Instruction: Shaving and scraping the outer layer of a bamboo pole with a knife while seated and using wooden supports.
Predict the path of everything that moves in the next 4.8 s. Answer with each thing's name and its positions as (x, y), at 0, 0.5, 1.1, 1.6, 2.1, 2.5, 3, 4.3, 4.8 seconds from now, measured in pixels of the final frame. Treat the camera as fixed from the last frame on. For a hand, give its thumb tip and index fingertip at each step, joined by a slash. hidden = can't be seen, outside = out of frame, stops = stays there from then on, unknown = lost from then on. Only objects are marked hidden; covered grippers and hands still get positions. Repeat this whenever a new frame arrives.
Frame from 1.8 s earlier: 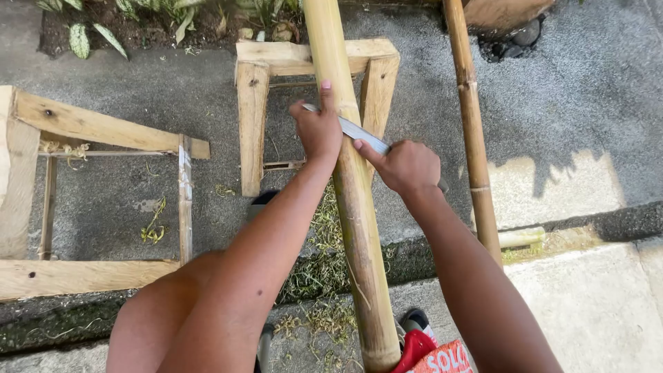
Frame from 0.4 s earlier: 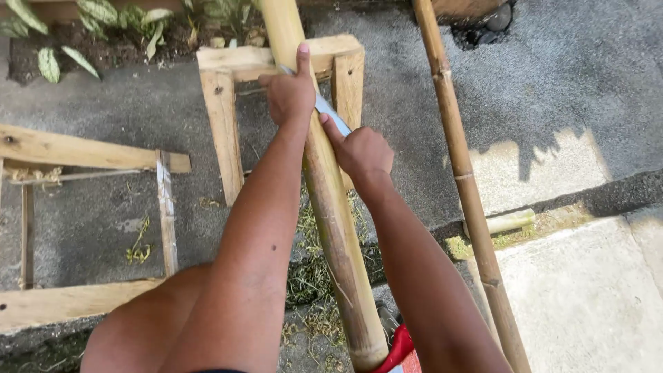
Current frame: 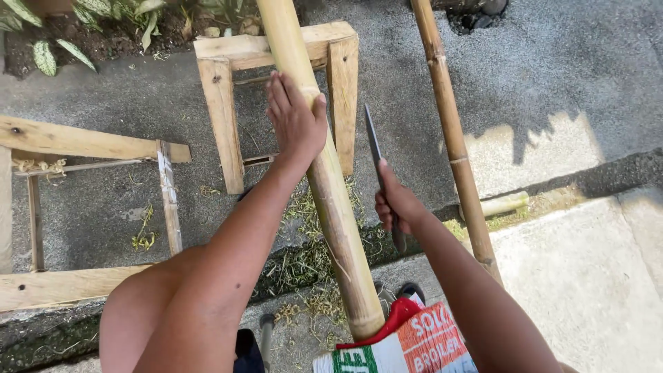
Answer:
long steel knife: (381, 171) (452, 264) (361, 232) (349, 203) (344, 161) (401, 217) (468, 276) (380, 273) (454, 294)
thick pale bamboo pole: (316, 150) (325, 132) (313, 142) (315, 138) (314, 143) (312, 145) (335, 168) (311, 203) (316, 139)
left hand: (321, 92)/(274, 72) (354, 226)/(332, 197) (376, 268)/(349, 247) (378, 263)/(349, 247) (377, 264)/(350, 250) (352, 228)/(355, 246) (357, 245)/(356, 260) (329, 333)/(332, 323) (394, 298)/(390, 289)
right hand: (380, 163)/(389, 201) (439, 264)/(445, 293) (356, 243)/(391, 251) (343, 217)/(379, 226) (343, 177)/(375, 200) (391, 221)/(406, 245) (450, 277)/(456, 301) (375, 296)/(412, 302) (456, 322)/(498, 348)

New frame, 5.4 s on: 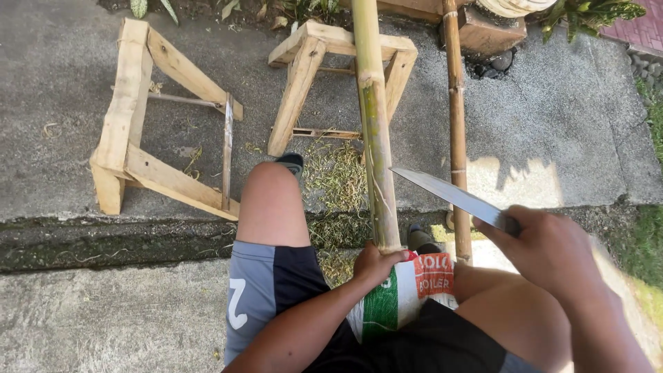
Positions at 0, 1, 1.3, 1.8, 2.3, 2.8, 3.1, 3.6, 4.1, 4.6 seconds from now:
long steel knife: (474, 207) (423, 236) (417, 250) (411, 259) (422, 265) stops
thick pale bamboo pole: (374, 112) (400, 127) (401, 115) (407, 126) (433, 135) (415, 124) (416, 121) stops
left hand: (406, 255)/(388, 249) (416, 291)/(382, 268) (414, 286)/(386, 264) (415, 288)/(391, 271) (445, 277)/(423, 269) (416, 238)/(392, 236) (413, 238)/(391, 235) (416, 243)/(397, 235) (415, 237)/(388, 216) (412, 239)/(389, 214)
right hand: (480, 227)/(511, 241) (428, 251)/(440, 256) (424, 266)/(438, 265) (410, 270)/(432, 273) (411, 271)/(425, 270) (410, 275)/(426, 273) (411, 272)/(427, 271) (413, 272)/(429, 267) (411, 273)/(429, 271) (418, 273)/(436, 272)

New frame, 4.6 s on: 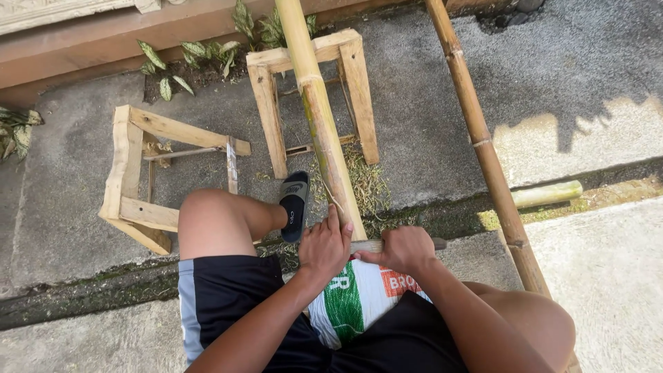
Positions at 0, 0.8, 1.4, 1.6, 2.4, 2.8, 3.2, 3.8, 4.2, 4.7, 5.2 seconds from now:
thick pale bamboo pole: (318, 110) (323, 107) (324, 108) (324, 103) (330, 103) (337, 105) (336, 113) (332, 111) stops

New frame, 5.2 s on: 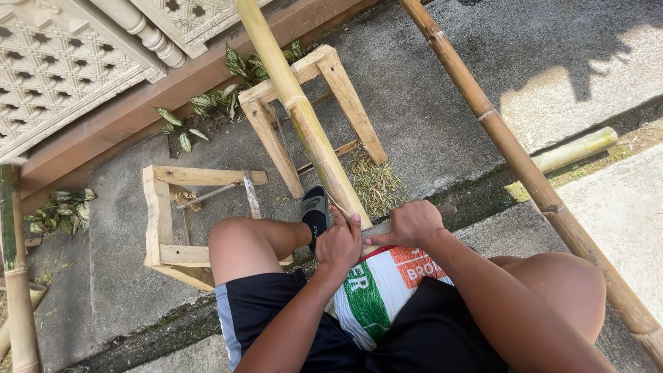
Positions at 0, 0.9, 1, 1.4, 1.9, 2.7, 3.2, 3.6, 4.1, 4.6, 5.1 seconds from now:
long steel knife: (377, 230) (376, 231) (376, 230) (376, 230) (377, 234) (378, 238) (379, 238) (378, 235) (377, 233) (373, 233) (365, 223)
thick pale bamboo pole: (306, 124) (304, 125) (303, 125) (304, 125) (304, 123) (306, 122) (303, 125) (310, 128) (307, 127) (307, 133) (302, 138)
left hand: (357, 215)/(329, 207) (356, 216)/(328, 208) (355, 216)/(328, 208) (355, 216)/(327, 208) (353, 215)/(330, 211) (356, 218)/(335, 212) (357, 220)/(336, 214) (356, 212)/(335, 203) (352, 210)/(330, 200) (350, 212)/(328, 200) (340, 202)/(318, 191)
right hand: (368, 246)/(411, 237) (367, 248)/(411, 238) (367, 248)/(411, 238) (367, 247)/(411, 239) (369, 250)/(412, 244) (369, 254)/(416, 248) (370, 252)/(413, 247) (366, 248)/(412, 245) (364, 245)/(411, 245) (361, 244)/(407, 244) (352, 236)/(397, 233)

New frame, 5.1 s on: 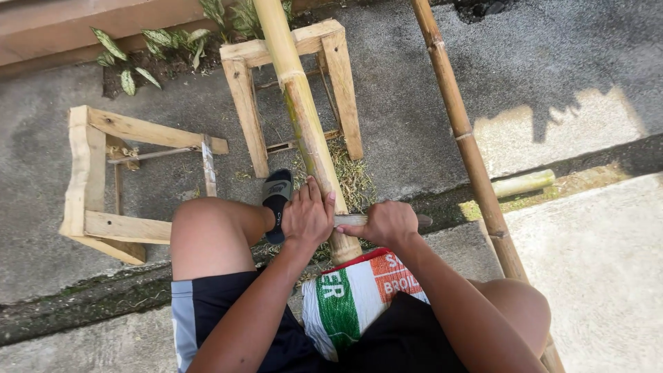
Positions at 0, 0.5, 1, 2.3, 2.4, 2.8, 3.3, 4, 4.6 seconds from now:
long steel knife: (353, 220) (337, 199) (330, 174) (312, 104) (312, 101) (327, 147) (366, 244) (365, 230) (366, 230)
thick pale bamboo pole: (305, 116) (300, 121) (298, 114) (319, 140) (319, 141) (310, 135) (308, 131) (320, 130) (318, 126)
left hand: (332, 194)/(307, 176) (316, 170)/(298, 160) (309, 145)/(292, 138) (292, 78)/(280, 74) (291, 74)/(280, 70) (310, 113)/(290, 95) (343, 223)/(319, 207) (344, 209)/(317, 193) (345, 209)/(316, 192)
right hand: (339, 231)/(383, 235) (323, 209)/(366, 215) (313, 184)/(355, 190) (302, 113)/(339, 115) (302, 113)/(340, 115) (315, 153)/(353, 166) (357, 257)/(395, 253) (356, 244)/(394, 240) (356, 244)/(395, 242)

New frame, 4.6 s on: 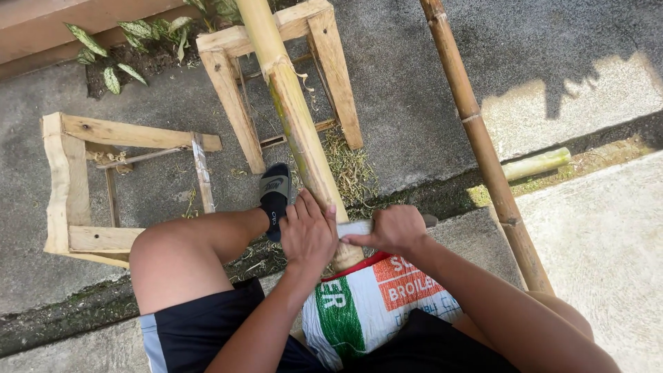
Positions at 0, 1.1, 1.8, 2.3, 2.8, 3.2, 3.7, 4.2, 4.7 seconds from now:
long steel knife: (356, 228) (357, 219) (363, 237) (353, 219) (351, 218) (349, 209) (346, 197) (342, 184) (338, 161)
thick pale bamboo pole: (297, 119) (301, 119) (299, 117) (291, 120) (293, 120) (299, 124) (300, 123) (301, 123) (308, 130)
left hand: (332, 207)/(301, 190) (336, 195)/(303, 171) (343, 215)/(311, 191) (329, 196)/(298, 175) (326, 199)/(297, 178) (324, 185)/(296, 168) (320, 172)/(291, 156) (316, 156)/(286, 144) (312, 129)/(285, 116)
right hand: (346, 243)/(388, 238) (345, 232)/(385, 228) (354, 253)/(399, 251) (342, 232)/(384, 234) (340, 233)/(385, 231) (339, 222)/(384, 222) (335, 211)/(381, 212) (330, 196)/(376, 200) (323, 173)/(371, 181)

